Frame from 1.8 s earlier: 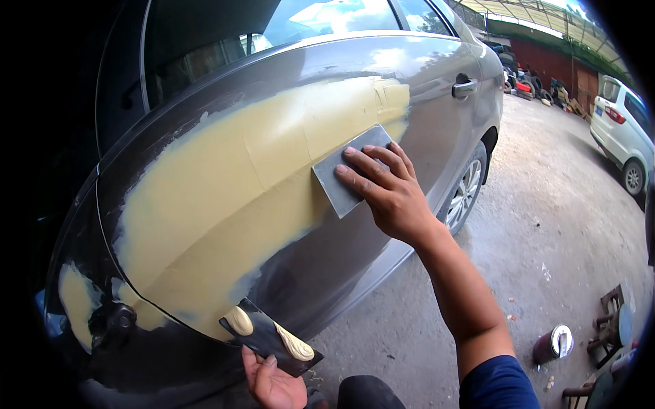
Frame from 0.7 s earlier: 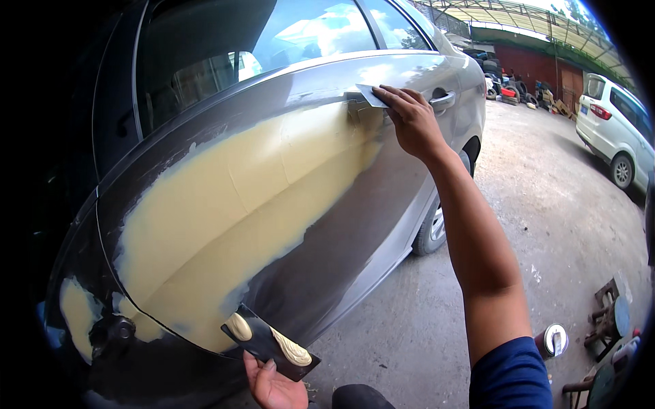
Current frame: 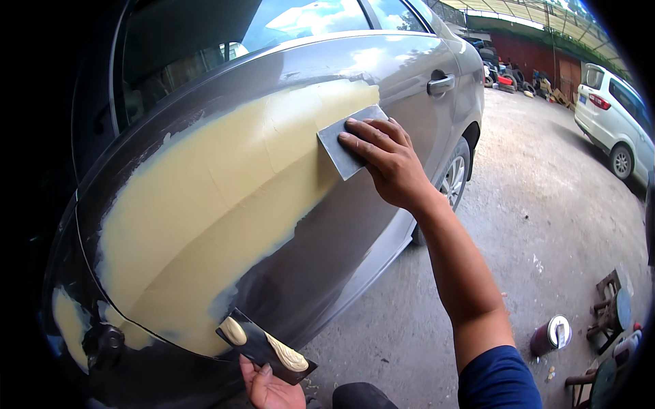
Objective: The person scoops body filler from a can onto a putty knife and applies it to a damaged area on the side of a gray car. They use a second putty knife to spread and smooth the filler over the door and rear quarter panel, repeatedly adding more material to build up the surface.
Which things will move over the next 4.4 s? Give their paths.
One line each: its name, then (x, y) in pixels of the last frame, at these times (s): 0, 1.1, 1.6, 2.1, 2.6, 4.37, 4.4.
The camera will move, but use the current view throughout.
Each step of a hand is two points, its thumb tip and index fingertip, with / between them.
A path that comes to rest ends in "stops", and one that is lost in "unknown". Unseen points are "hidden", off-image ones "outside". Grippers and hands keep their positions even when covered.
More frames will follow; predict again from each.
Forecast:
gray metal filler spreader: (353, 141) (403, 101) (380, 113) (360, 243) (423, 295) (250, 381) (249, 384)
dark metal putty plate with yellow filler: (265, 347) (308, 326) (311, 317) (311, 303) (290, 292) (232, 392) (230, 393)
left hand: (266, 372)/(249, 335) (308, 354)/(290, 313) (309, 342)/(299, 306) (311, 328)/(297, 290) (301, 322)/(276, 291) outside/(218, 381) outside/(217, 382)
right hand: (368, 156)/(342, 137) (417, 118)/(403, 96) (389, 125)/(371, 108) (387, 276)/(380, 241) (429, 293)/(426, 269) (275, 404)/(247, 390) (273, 407)/(246, 394)

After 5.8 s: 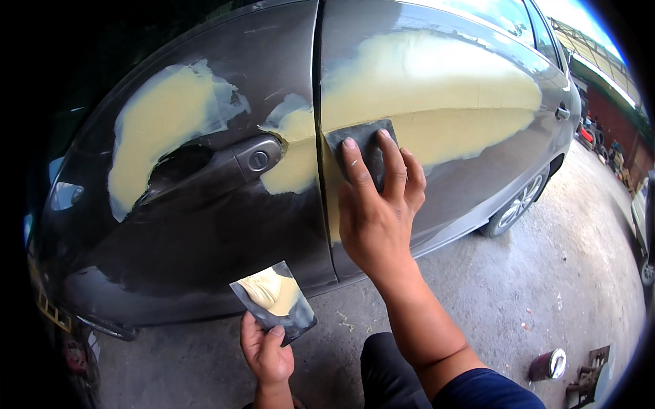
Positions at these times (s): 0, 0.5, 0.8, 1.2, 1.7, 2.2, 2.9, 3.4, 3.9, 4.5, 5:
gray metal filler spreader: (364, 155) (365, 154) (369, 160) (368, 161) (362, 169) (362, 188) (359, 214) (357, 232) (348, 263) (335, 303) (359, 244)
dark metal putty plate with yellow filler: (273, 302) (278, 300) (279, 299) (282, 299) (284, 297) (283, 294) (277, 292) (274, 292) (273, 295) (294, 298) (268, 297)
right hand: (356, 190)/(349, 148) (358, 190)/(349, 149) (361, 198)/(352, 155) (360, 199)/(352, 156) (357, 203)/(345, 163) (359, 221)/(346, 182) (355, 242)/(346, 210) (353, 253)/(343, 230) unknown

